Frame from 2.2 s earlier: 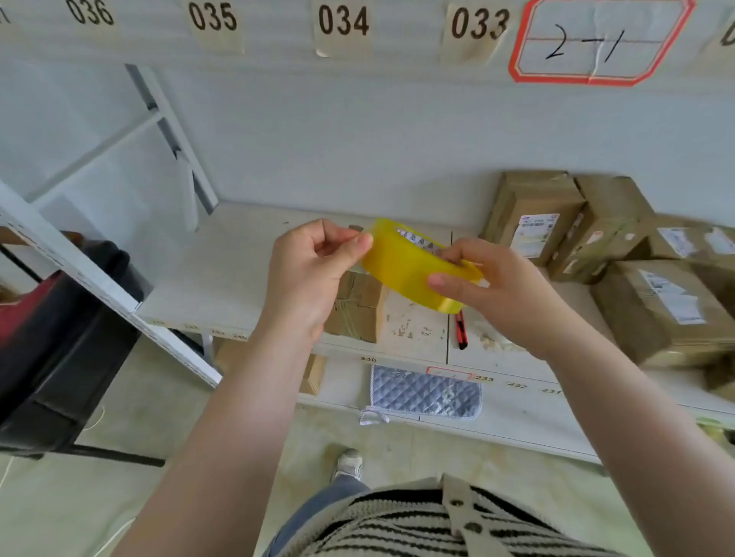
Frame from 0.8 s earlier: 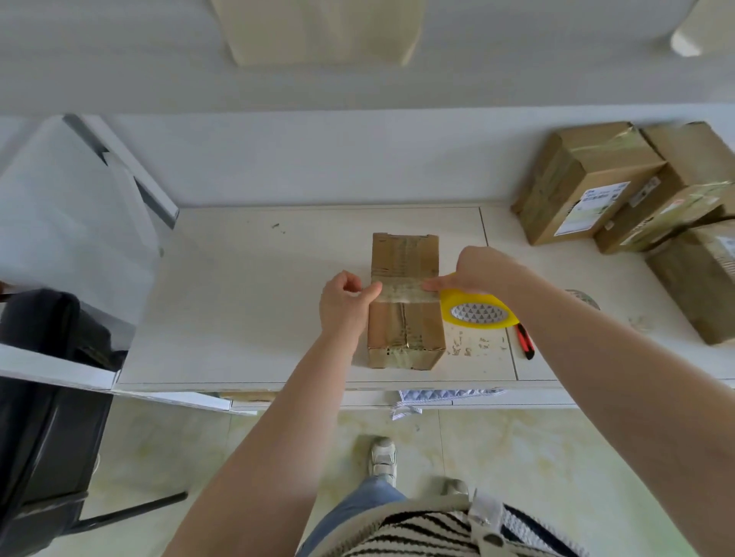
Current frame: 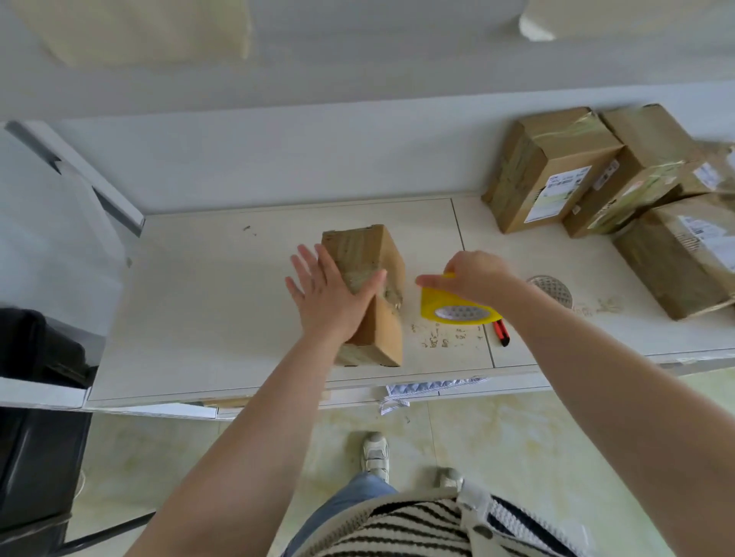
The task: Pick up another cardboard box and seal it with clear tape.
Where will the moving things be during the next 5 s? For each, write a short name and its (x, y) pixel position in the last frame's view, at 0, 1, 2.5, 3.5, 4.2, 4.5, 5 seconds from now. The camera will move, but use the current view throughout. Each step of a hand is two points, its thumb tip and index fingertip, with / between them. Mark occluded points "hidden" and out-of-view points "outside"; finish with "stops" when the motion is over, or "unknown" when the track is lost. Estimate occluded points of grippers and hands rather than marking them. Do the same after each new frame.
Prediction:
yellowish roll of clear tape: (459, 302) (427, 301) (442, 306) stops
taped cardboard box with white labels: (365, 295) (345, 292) (355, 305) stops
red utility knife: (501, 332) (501, 332) (501, 332) (497, 318) (483, 231) (423, 271) (428, 282)
left hand: (380, 271)/(315, 245) (352, 267)/(307, 252) (365, 278)/(356, 237) (401, 288)/(368, 245) (394, 287)/(367, 252) (383, 286)/(359, 249) (384, 288)/(359, 249)
right hand: (413, 276)/(454, 291) (386, 277)/(421, 285) (394, 295)/(429, 294) (504, 284)/(507, 294) (485, 228)/(481, 226) (422, 263)/(421, 267) (419, 270)/(427, 281)

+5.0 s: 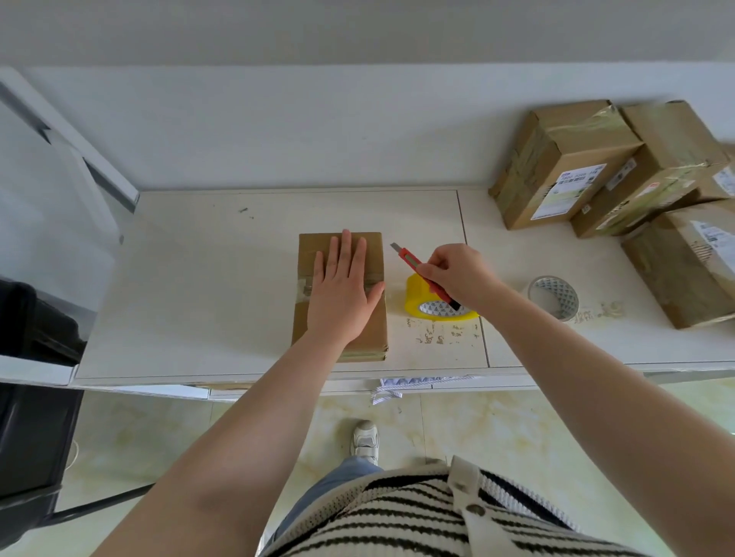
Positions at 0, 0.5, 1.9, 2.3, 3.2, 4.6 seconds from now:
yellowish roll of clear tape: (440, 299) (440, 299) (440, 299) (444, 301) (447, 306) (442, 315)
red utility knife: (426, 277) (442, 303) (483, 339) stops
left hand: (381, 280)/(356, 239) (380, 281)/(357, 238) (380, 282)/(356, 241) (380, 282)/(356, 241) (435, 276)/(431, 274) (434, 278)/(435, 273)
right hand: (417, 264)/(425, 276) (429, 293)/(444, 296) (420, 297)/(395, 279) (412, 293)/(403, 281) (451, 284)/(450, 276) (451, 271)/(453, 277)

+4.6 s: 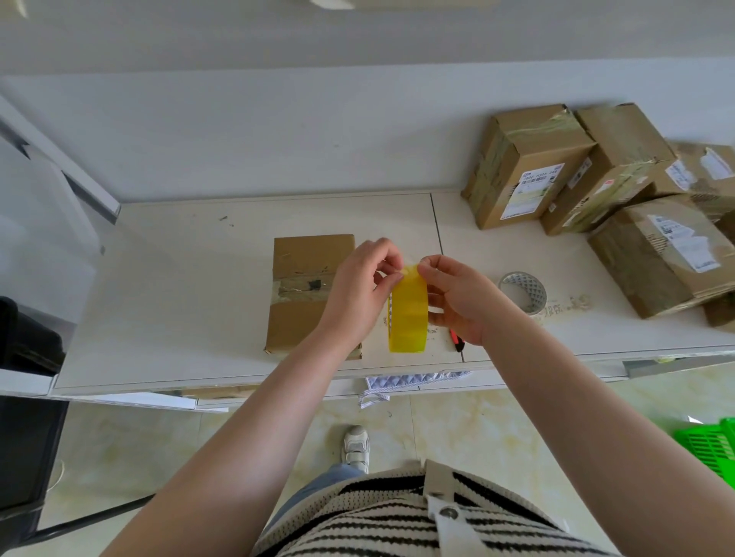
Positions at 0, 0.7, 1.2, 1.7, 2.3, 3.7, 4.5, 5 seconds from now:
yellowish roll of clear tape: (408, 309) (400, 297) (408, 276) (416, 304) (417, 304) (408, 305) stops
taped cardboard box with white labels: (312, 296) (312, 296) (312, 296) (312, 296) (312, 296) (304, 291) (400, 238) (709, 296)
red utility knife: (457, 339) (457, 339) (457, 339) (457, 339) (456, 321) (463, 319) stops
left hand: (399, 274)/(399, 268) (402, 274)/(393, 276) (376, 237)/(374, 246) (389, 283)/(388, 274) (382, 286)/(385, 277) (310, 274)/(272, 288) (389, 213)/(407, 231) (640, 269)/(645, 296)
right hand: (415, 267)/(417, 273) (411, 265)/(417, 259) (433, 266)/(422, 267) (443, 297)/(441, 291) (463, 316)/(461, 304) (343, 279)/(339, 273) (418, 234)/(418, 229) outside/(722, 304)

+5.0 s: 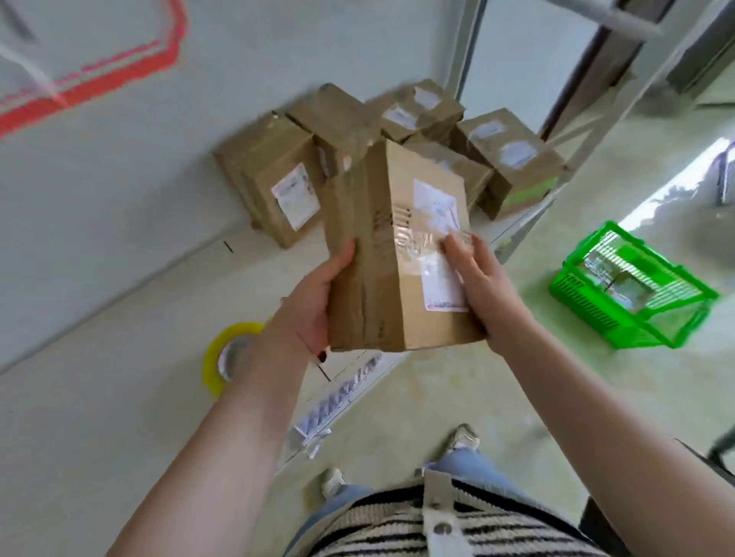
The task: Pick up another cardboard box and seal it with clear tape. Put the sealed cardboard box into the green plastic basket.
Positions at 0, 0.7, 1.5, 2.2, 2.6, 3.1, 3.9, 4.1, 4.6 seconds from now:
taped cardboard box with white labels: (402, 247) outside outside (657, 240) (624, 251) (640, 236) outside outside hidden
cardboard box with a hole: (509, 162) (509, 162) (509, 162) (509, 162) (509, 162) (509, 162) (509, 162) (509, 162) (519, 150)
left hand: (357, 247)/(385, 260) outside/(707, 237) outside (638, 245)/(622, 246) (608, 258)/(598, 254) (618, 244)/(599, 242) (616, 205)/(621, 201) (584, 204)/(587, 204) (553, 143)/(506, 170)
right hand: (442, 234)/(442, 229) outside outside (650, 251)/(649, 256) (617, 262)/(621, 267) (633, 249)/(636, 258) (633, 187)/(638, 186) (603, 178)/(611, 175) (568, 148)/(560, 153)

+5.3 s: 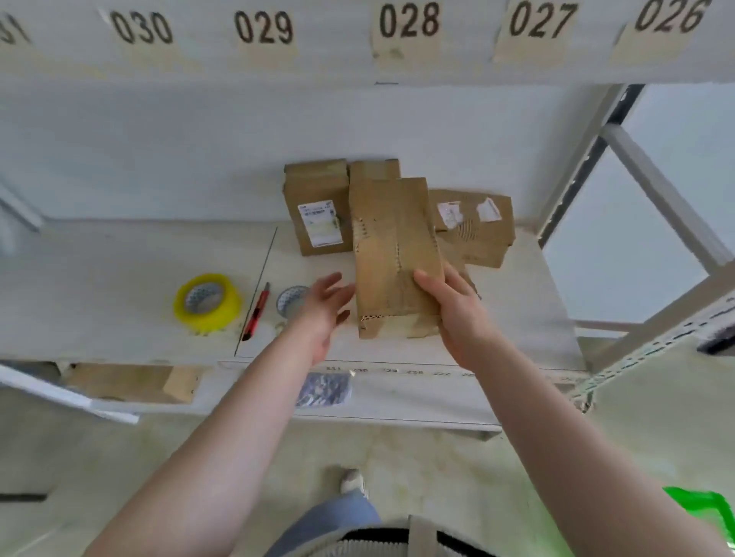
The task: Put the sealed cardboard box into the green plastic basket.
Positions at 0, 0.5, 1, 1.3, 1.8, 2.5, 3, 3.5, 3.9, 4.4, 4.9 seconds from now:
yellowish roll of clear tape: (208, 303) (208, 303) (208, 303) (210, 300) (203, 258) (147, 268) (144, 256) (155, 260) (166, 255) (167, 260) (161, 264)
cardboard box with a hole: (396, 256) (242, 265) (94, 281) (103, 294) (162, 291) (156, 290) stops
left hand: (350, 279)/(352, 279) (185, 265)/(229, 277) (81, 266)/(97, 288) (91, 284)/(104, 299) (154, 282)/(157, 290) (112, 255)/(106, 253) (93, 238)/(81, 239) (97, 250)/(89, 240) (97, 248)/(90, 236) (101, 231)/(97, 240) (99, 232)/(88, 236)
right hand: (414, 273)/(410, 256) (262, 261)/(290, 248) (107, 277)/(131, 282) (175, 316)/(192, 306) (182, 266)/(182, 259) (117, 263)/(128, 259) (96, 243)/(142, 250) (117, 245)/(157, 255) (136, 236)/(162, 251) (131, 237)/(162, 253) (120, 237)/(162, 255)

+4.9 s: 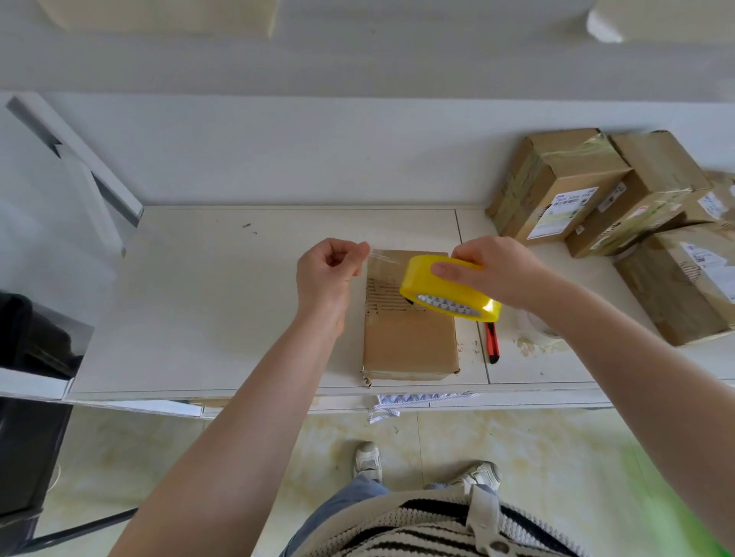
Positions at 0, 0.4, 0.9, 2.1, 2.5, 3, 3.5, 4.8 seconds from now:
yellowish roll of clear tape: (450, 289) (478, 294) (470, 296) (500, 311) (489, 313) (487, 312) (486, 313) (463, 296)
cardboard box with a hole: (411, 316) (411, 316) (411, 316) (411, 316) (411, 316) (411, 316) (411, 316) (387, 310)
left hand: (364, 248)/(359, 257) (356, 277)/(353, 286) (363, 286)/(365, 295) (356, 283)/(361, 307) (359, 284)/(351, 296) (421, 280)/(400, 243) (436, 260)/(431, 225) (416, 287)/(380, 236)
right hand: (430, 262)/(464, 279) (426, 268)/(473, 280) (415, 269)/(461, 279) (455, 290)/(484, 295) (441, 293)/(465, 287) (439, 293)/(463, 284) (440, 295)/(463, 286) (439, 272)/(464, 287)

